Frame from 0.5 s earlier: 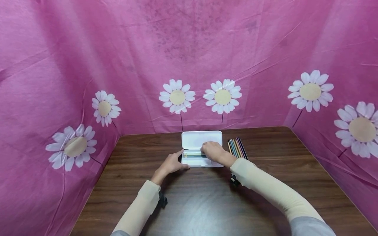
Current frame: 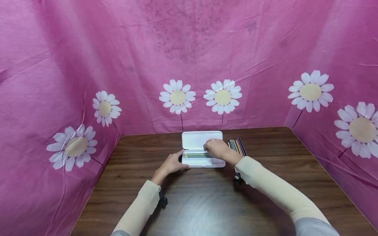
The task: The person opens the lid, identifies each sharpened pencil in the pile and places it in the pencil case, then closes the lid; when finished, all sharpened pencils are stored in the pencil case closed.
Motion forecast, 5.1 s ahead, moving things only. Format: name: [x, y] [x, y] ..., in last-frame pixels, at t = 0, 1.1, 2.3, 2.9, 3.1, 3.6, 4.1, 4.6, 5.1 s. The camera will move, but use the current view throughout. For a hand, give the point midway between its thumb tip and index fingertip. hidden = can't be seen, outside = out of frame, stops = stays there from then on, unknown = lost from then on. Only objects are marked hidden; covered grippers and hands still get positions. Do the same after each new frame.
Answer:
black pencil: [245, 153] [245, 153] [250, 154] [244, 149] [238, 147] [218, 145] [207, 148] [202, 151] [202, 150]
right hand: [212, 151] [251, 153] [258, 159] [253, 154] [248, 150] [230, 147] [217, 149] [212, 151] [211, 150]

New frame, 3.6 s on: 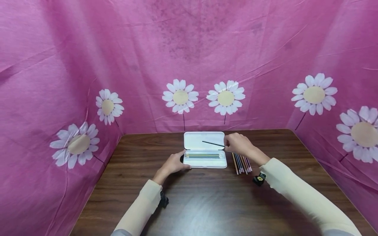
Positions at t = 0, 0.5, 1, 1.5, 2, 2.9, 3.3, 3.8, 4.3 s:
black pencil: [220, 146] [209, 149] [204, 151] stops
right hand: [232, 148] [219, 149] [214, 151] [212, 150] [212, 151] [212, 151] [214, 151] [230, 142] [250, 152]

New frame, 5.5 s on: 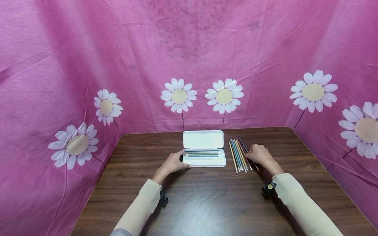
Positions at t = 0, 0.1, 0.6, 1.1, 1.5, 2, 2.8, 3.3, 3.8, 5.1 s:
dark purple pencil: [249, 154] [249, 154] [245, 148] [227, 144] [212, 149] [203, 155] stops
right hand: [254, 157] [254, 156] [251, 151] [238, 148] [222, 151] [212, 155] [210, 157] [220, 149] [244, 148] [253, 155]

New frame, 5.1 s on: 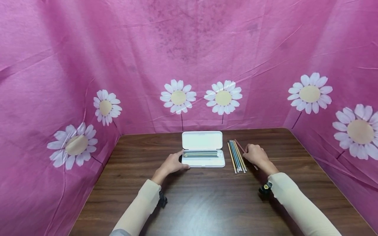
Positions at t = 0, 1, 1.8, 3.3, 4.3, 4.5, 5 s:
pink pencil: [246, 154] [225, 142] [203, 153] [202, 157] stops
right hand: [252, 156] [233, 145] [210, 154] [217, 150] [248, 158] stops

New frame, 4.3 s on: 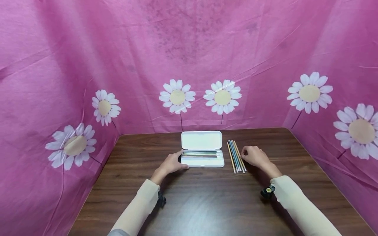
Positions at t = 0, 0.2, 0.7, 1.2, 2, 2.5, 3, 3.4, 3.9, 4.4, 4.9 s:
yellow pencil: [240, 155] [240, 155] [242, 155] [243, 155] [227, 148] [211, 151] [202, 156] stops
right hand: [247, 158] [248, 158] [249, 159] [248, 158] [235, 151] [218, 152] [211, 156] [209, 157] [209, 156] [214, 149] [237, 150]

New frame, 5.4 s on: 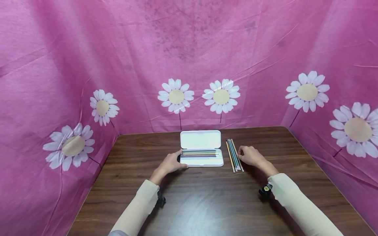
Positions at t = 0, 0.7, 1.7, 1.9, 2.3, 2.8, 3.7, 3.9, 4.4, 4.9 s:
yellow pencil: [238, 155] [240, 157] [212, 149] [206, 151] [201, 152] stops
right hand: [244, 157] [245, 159] [220, 150] [214, 151] [208, 153] [206, 155] [211, 153] [218, 150] [238, 152] [243, 158]

